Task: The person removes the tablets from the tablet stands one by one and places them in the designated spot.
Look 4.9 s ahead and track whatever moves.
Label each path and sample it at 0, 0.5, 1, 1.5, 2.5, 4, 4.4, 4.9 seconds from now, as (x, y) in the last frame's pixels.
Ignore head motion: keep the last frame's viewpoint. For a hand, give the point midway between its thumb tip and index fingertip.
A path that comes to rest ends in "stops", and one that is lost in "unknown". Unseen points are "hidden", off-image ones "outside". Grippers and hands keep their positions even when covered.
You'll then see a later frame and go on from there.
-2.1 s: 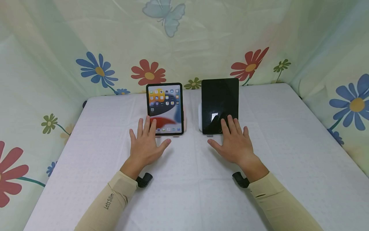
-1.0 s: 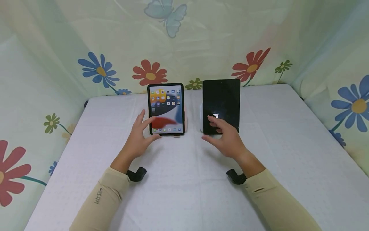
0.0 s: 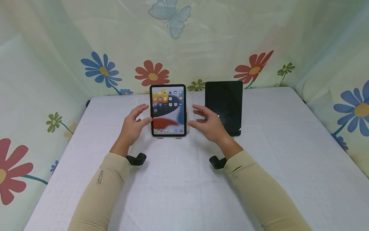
tablet with colorful home screen: (168, 110) (168, 110) (169, 110) (168, 110) (169, 110) (168, 111) (167, 115) (163, 124)
left hand: (158, 111) (160, 107) (163, 104) (166, 102) (167, 100) (164, 101) (162, 105) (159, 113)
right hand: (198, 113) (194, 108) (190, 106) (189, 101) (187, 100) (191, 100) (191, 103) (187, 112)

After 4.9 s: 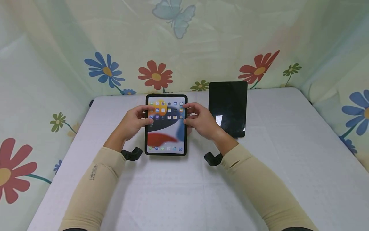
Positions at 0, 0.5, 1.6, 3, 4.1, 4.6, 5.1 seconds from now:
tablet with colorful home screen: (166, 125) (161, 135) (145, 148) (131, 152) stops
left hand: (162, 113) (156, 124) (140, 137) (127, 142) stops
right hand: (191, 113) (186, 123) (172, 136) (157, 140) (157, 142) stops

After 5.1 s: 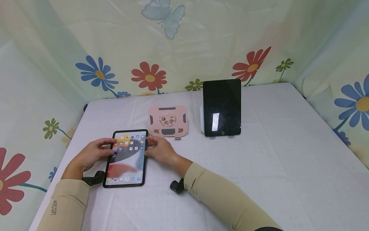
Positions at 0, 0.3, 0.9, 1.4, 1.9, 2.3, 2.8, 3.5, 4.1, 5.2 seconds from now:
left hand: (124, 147) (124, 147) (124, 147) (124, 146) (123, 146) (123, 146) (122, 145) (125, 133) (153, 131) (201, 100)
right hand: (153, 145) (153, 146) (152, 147) (152, 147) (153, 147) (152, 147) (152, 146) (163, 137) (204, 130) (252, 97)

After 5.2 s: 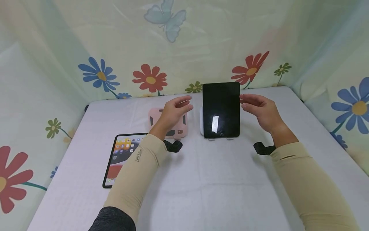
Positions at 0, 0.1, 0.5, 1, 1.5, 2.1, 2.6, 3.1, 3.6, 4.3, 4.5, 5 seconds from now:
black tablet with dark screen: (221, 110) (221, 110) (221, 110) (222, 110) (222, 110) (223, 107) (223, 107) (229, 118) (233, 128) (247, 138) (251, 141) (259, 145)
left hand: (200, 102) (204, 100) (212, 96) (215, 98) (215, 98) (217, 95) (215, 94) (219, 105) (224, 115) (237, 125) (240, 127) (248, 132)
right hand: (250, 100) (251, 99) (249, 99) (243, 100) (242, 99) (245, 96) (248, 97) (254, 107) (260, 116) (273, 127) (276, 129) (285, 134)

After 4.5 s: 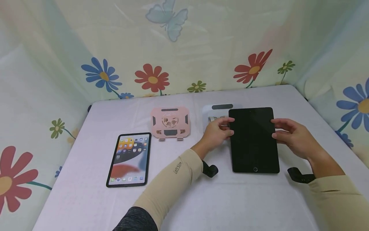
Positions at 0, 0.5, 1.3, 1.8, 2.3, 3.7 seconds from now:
black tablet with dark screen: (254, 140) (262, 145) (271, 148) (273, 149) stops
left hand: (243, 127) (251, 131) (260, 134) (261, 135) (260, 138) (260, 141)
right hand: (280, 128) (289, 133) (296, 136) (299, 136) (298, 137) (296, 137)

